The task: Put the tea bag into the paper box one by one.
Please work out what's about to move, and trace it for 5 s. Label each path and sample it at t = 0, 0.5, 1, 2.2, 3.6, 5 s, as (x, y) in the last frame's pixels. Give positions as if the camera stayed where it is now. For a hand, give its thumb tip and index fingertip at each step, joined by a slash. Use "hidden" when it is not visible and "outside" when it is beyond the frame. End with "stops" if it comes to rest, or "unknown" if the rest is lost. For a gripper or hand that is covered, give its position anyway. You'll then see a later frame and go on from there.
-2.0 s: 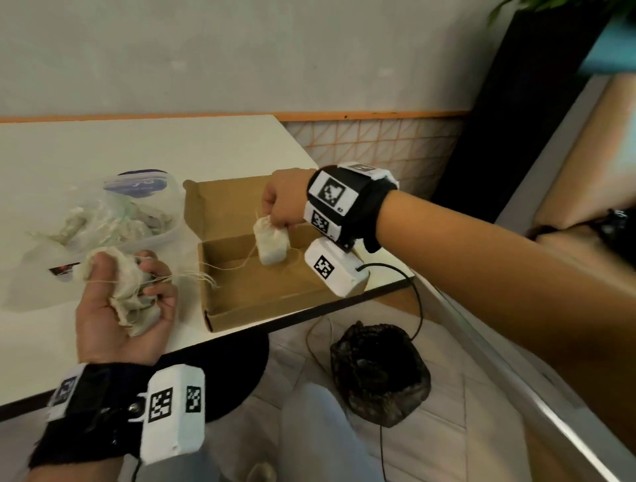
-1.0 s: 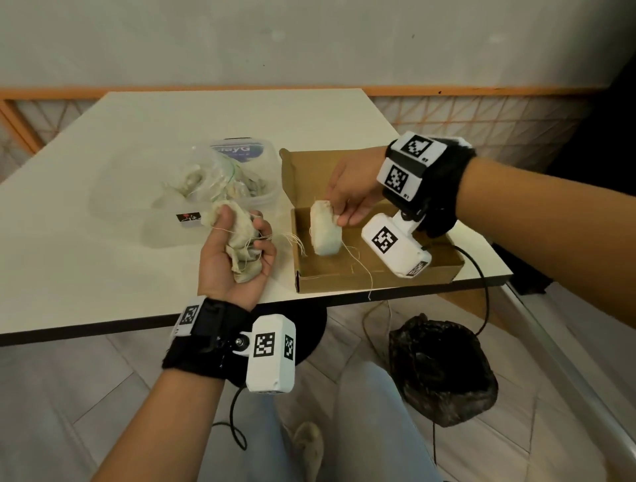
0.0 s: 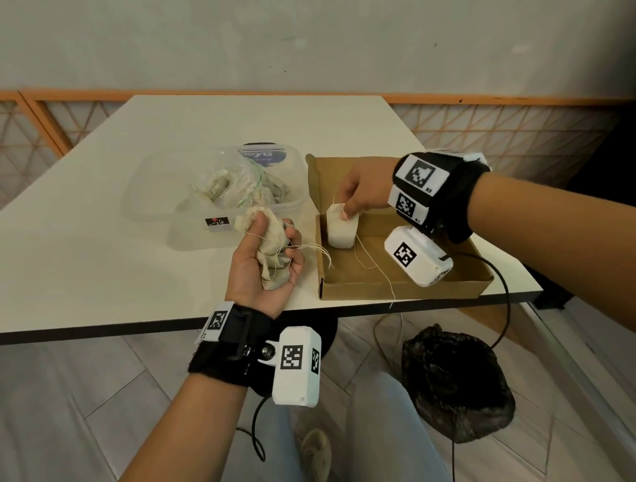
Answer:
white tea bag with string: (341, 227) (338, 231) (336, 234) (336, 234) (337, 235) (335, 241)
left hand: (266, 215)/(280, 220) (270, 216)/(282, 221) (268, 216)/(282, 217) (268, 215)/(281, 218) (267, 214)/(287, 219) (267, 210)/(294, 218)
right hand: (338, 216)/(340, 212) (334, 215)/(337, 207) (355, 259)/(379, 262) (345, 257)/(358, 258) (334, 219)/(337, 212) (312, 209)/(304, 201)

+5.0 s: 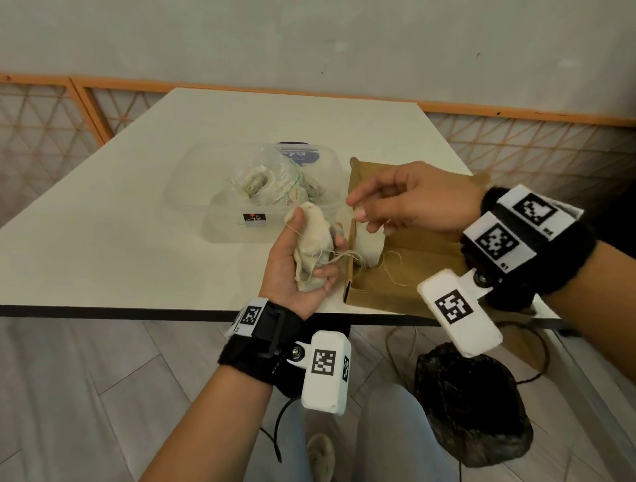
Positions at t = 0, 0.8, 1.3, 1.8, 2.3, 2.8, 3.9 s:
white tea bag with string: hidden (369, 200) (342, 224) (362, 207) (340, 221) (347, 221) (348, 215)
left hand: (307, 210)/(332, 220) (325, 224)/(344, 226) (342, 227)/(347, 227) (324, 221)/(341, 230) (344, 230)/(348, 227) (304, 211)/(319, 220) (335, 227)/(346, 215)
right hand: (354, 213)/(345, 204) (374, 185)/(382, 188) (347, 204)/(331, 210) (346, 200)/(354, 202) (336, 203)/(336, 207) (351, 208)/(350, 206) (346, 205)/(343, 201)

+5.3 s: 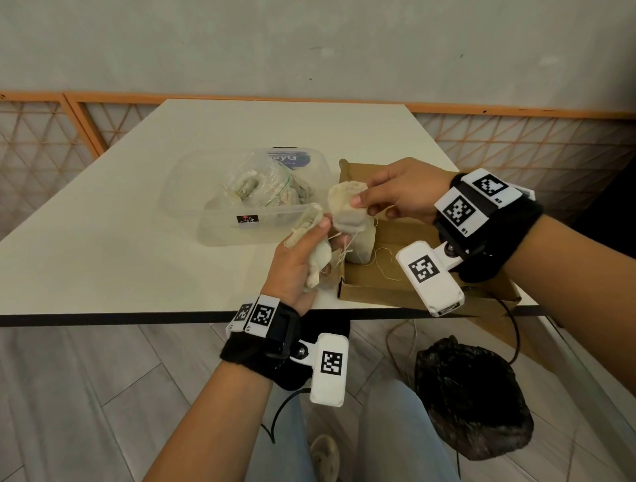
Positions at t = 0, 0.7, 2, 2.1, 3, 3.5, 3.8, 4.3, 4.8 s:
bunch of white tea bags: (313, 245) (312, 245) (305, 240) (306, 239) (313, 243) (316, 253) (308, 259) (309, 250) (309, 245)
white tea bag with string: (348, 206) (354, 229) (344, 217) (345, 237) (344, 218) (388, 177) (415, 198) (397, 259) (362, 247)
left hand: (331, 220)/(335, 215) (334, 224)/(333, 215) (327, 220)/(324, 219) (325, 224)/(325, 224) (333, 225)/(335, 221) (340, 232)/(346, 229) (324, 233)/(332, 226) (318, 223)/(327, 213) (318, 224)/(327, 216)
right hand: (350, 203)/(355, 202) (348, 221)/(346, 219) (348, 208)/(347, 202) (342, 223)/(336, 219) (335, 204)/(331, 202) (389, 167)/(386, 166) (412, 187)/(417, 189) (387, 249)/(383, 249) (363, 243)/(359, 231)

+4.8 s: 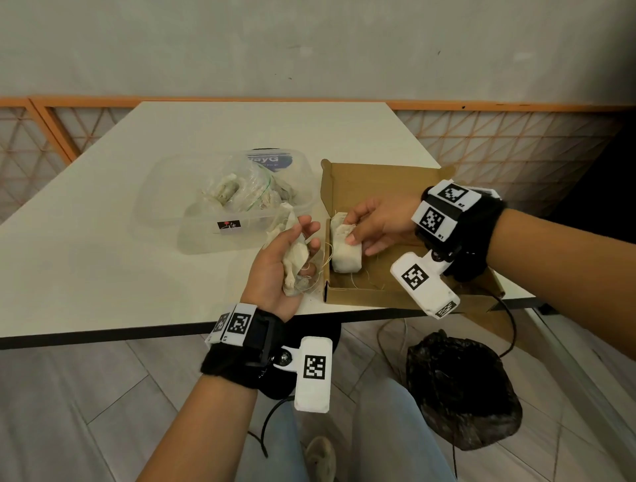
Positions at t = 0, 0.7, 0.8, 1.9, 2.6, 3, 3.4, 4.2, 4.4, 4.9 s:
bunch of white tea bags: (292, 249) (293, 250) (293, 251) (293, 252) (290, 256) (282, 262) (283, 259) (292, 265) (292, 256) (301, 261)
white tea bag with string: (346, 249) (343, 249) (341, 249) (342, 255) (338, 267) stops
white tea bag with string: hidden hidden hidden hidden (290, 251) (302, 235) (299, 216) (279, 236) (299, 229) (323, 241)
left hand: (301, 227)/(310, 219) (300, 226)/(310, 219) (302, 226)/(310, 220) (301, 227)/(310, 221) (275, 219)/(310, 225) (277, 221)/(314, 220) (286, 218)/(311, 227) (283, 224)/(300, 217) (275, 211)/(309, 212) (302, 222)/(317, 219)
right hand: (348, 244)/(343, 232) (349, 244)/(346, 235) (347, 241)/(347, 232) (348, 263)/(353, 270) (284, 252)/(300, 255) (308, 226)/(314, 214) (301, 199)/(293, 196) (273, 238)/(278, 234) (306, 230)/(307, 217) (329, 242)/(321, 234)

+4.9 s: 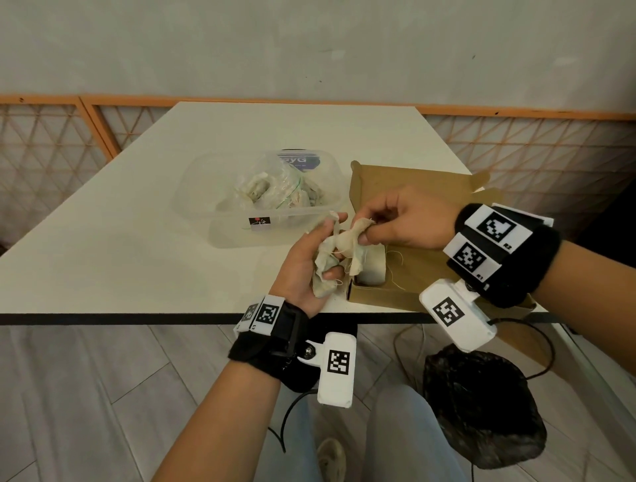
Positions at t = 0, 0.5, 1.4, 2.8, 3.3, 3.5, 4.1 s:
white tea bag with string: (351, 241) (351, 226) (362, 220) (342, 214) (347, 205) (341, 207) (350, 223)
left hand: (330, 222)/(345, 220) (351, 233)/(349, 233) (347, 235)/(338, 235) (335, 224)/(336, 226) (311, 217)/(341, 222) (322, 221)/(335, 223) (332, 224)/(333, 221)
right hand: (357, 242)/(350, 235) (358, 221)/(349, 214) (368, 217)/(355, 204) (341, 221)/(356, 216) (314, 259)/(308, 247) (333, 234)/(327, 230) (344, 201)/(347, 201)

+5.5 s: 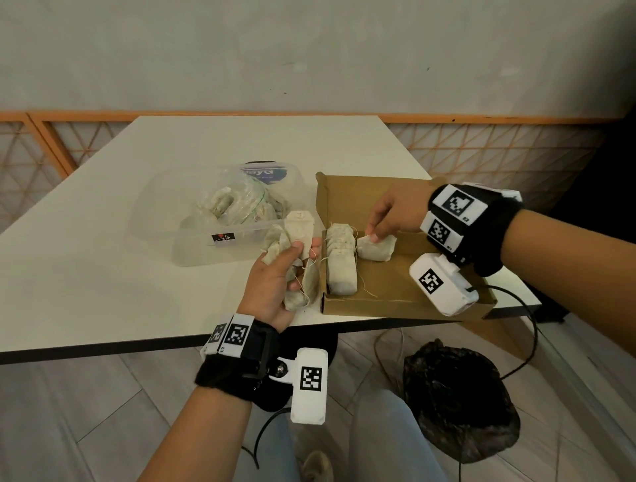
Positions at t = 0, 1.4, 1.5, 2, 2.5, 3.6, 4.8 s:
bunch of white tea bags: (295, 255) (296, 270) (295, 270) (287, 272) (288, 270) (299, 262) (301, 269)
left hand: (301, 244)/(306, 235) (273, 228)/(305, 235) (273, 229)/(305, 233) (274, 232)/(302, 229) (268, 234)/(294, 235) (285, 235)/(305, 235) (296, 234)/(310, 237)
right hand: (367, 239)/(364, 235) (311, 245)/(301, 241) (302, 269)/(293, 247) (284, 288)/(305, 267) (304, 247)/(303, 245) (331, 217)/(315, 204) (291, 217)/(312, 234)

